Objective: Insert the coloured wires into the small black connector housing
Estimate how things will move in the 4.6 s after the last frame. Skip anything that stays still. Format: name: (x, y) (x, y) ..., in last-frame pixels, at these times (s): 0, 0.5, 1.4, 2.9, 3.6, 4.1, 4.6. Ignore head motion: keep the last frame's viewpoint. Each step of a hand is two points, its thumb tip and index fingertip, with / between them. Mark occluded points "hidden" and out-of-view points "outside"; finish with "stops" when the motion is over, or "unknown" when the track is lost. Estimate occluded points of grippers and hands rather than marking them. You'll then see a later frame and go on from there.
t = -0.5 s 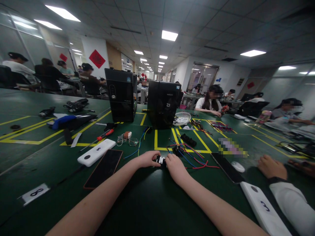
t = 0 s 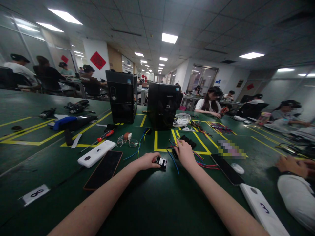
small black and white connector block: (162, 163) (167, 156) (170, 155) stops
black connector with blue, green and yellow wires: (148, 131) (148, 131) (151, 172) (156, 162) (155, 161) (156, 161) (160, 164)
left hand: (161, 167)/(161, 160) (148, 150)/(147, 145) (146, 173)/(151, 160) (159, 170)/(161, 160) (159, 170)/(163, 159) (159, 170)/(162, 159) (158, 169)/(161, 161)
right hand: (175, 147)/(175, 141) (169, 158)/(167, 152) (160, 175)/(160, 174) (161, 164)/(158, 162) (160, 164)/(158, 162) (160, 163)/(158, 161) (166, 165)/(166, 164)

